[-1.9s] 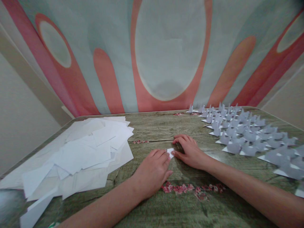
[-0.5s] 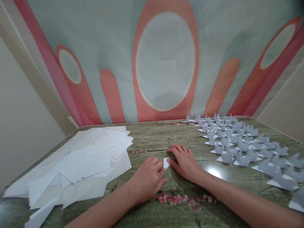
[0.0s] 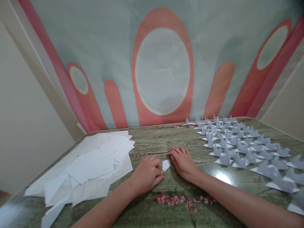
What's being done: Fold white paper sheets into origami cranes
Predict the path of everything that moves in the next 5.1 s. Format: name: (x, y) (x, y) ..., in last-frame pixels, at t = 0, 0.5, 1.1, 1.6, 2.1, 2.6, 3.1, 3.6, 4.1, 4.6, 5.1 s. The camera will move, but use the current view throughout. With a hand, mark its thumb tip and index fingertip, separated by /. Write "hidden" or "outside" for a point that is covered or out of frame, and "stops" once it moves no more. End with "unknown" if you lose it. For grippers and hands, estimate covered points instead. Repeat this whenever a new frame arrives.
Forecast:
small folded white origami paper: (166, 165) (167, 163) (168, 161) (171, 158) (172, 155) (170, 156) (171, 160) (172, 160) (172, 160) (168, 157) (167, 161)
left hand: (165, 178)/(163, 177) (168, 171)/(165, 160) (171, 166)/(167, 158) (172, 161)/(171, 167) (171, 160)/(167, 167) (166, 155)/(168, 159) (168, 158)/(168, 159) (168, 160)/(169, 161) (169, 159)/(168, 160) (165, 154)/(163, 155) (169, 158)/(167, 160)
right hand: (173, 157)/(168, 156) (170, 166)/(169, 162) (170, 163)/(170, 163) (173, 159)/(173, 160) (173, 158)/(176, 164) (172, 155)/(176, 163) (172, 156)/(172, 159) (170, 164)/(169, 160) (172, 162)/(171, 162) (171, 157)/(172, 159) (170, 161)/(172, 164)

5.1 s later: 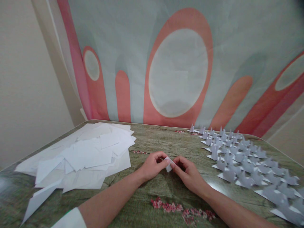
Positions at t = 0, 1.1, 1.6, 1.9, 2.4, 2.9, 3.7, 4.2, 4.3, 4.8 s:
small folded white origami paper: (169, 164) (172, 161) (171, 158) (170, 157) (170, 158) (171, 159) (173, 163) (173, 163) (173, 163) (169, 163)
left hand: (172, 161)/(169, 164) (169, 158)/(172, 156) (171, 163)/(171, 152) (169, 161)/(170, 151) (170, 162)/(170, 151) (171, 165)/(172, 154) (174, 171)/(176, 157) (174, 169)/(175, 157) (173, 166)/(176, 158) (167, 161)/(171, 156)
right hand: (172, 165)/(173, 169) (177, 159)/(178, 156) (177, 159)/(175, 157) (176, 160)/(174, 155) (176, 160)/(174, 155) (174, 161)/(173, 157) (174, 163)/(173, 158) (174, 161)/(172, 160) (174, 161)/(172, 160) (171, 163)/(168, 159)

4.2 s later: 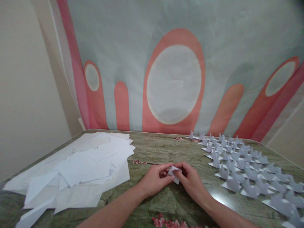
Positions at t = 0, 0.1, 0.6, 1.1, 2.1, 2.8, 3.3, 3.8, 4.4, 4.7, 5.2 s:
small folded white origami paper: (174, 174) (175, 174) (170, 173) (169, 173) (168, 174) (168, 174) (168, 175) (169, 175) (171, 174) (173, 170) (172, 172)
left hand: (176, 180)/(177, 167) (175, 176)/(177, 167) (168, 171)/(172, 166) (170, 172)/(172, 165) (170, 173)/(171, 166) (171, 172)/(171, 167) (172, 173)/(171, 168) (172, 173)/(172, 168) (172, 175)/(174, 167) (173, 177)/(176, 163) (172, 173)/(175, 166)
right hand: (175, 171)/(173, 170) (175, 171)/(173, 170) (173, 174)/(169, 169) (176, 172)/(168, 165) (175, 174)/(168, 166) (175, 174)/(168, 165) (175, 175)/(168, 167) (174, 176)/(170, 169) (174, 175)/(172, 168) stops

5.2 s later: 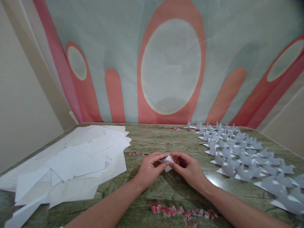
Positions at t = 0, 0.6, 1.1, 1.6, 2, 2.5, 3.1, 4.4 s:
small folded white origami paper: (168, 162) (168, 165) (169, 166) (167, 170) stops
left hand: (169, 163)/(171, 156) (167, 164)/(171, 158) (170, 164)/(172, 159) (169, 165)/(171, 162) (169, 165)/(172, 165) (169, 165)/(172, 166) (169, 166)/(171, 167) (169, 176)/(170, 172)
right hand: (171, 163)/(169, 157) (170, 164)/(167, 160) (171, 163)/(167, 161) (171, 166)/(169, 170) (171, 166)/(168, 169) (172, 166)/(168, 168) (173, 166)/(170, 169) (173, 170)/(170, 170)

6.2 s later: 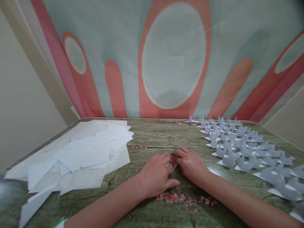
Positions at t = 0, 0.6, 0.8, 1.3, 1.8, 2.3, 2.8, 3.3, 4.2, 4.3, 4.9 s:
left hand: (179, 184)/(175, 166) (180, 190)/(177, 165) (179, 189)/(176, 166) (177, 196)/(172, 173) (165, 168)/(167, 167) (165, 167)/(169, 163) (165, 166)/(170, 163) (166, 164)/(168, 162) (169, 166)/(170, 161) stops
right hand: (176, 161)/(172, 160) (179, 159)/(170, 159) (178, 160)/(171, 161) (176, 164)/(175, 163) (177, 164)/(172, 162) (174, 167)/(167, 162) (173, 162)/(168, 160) stops

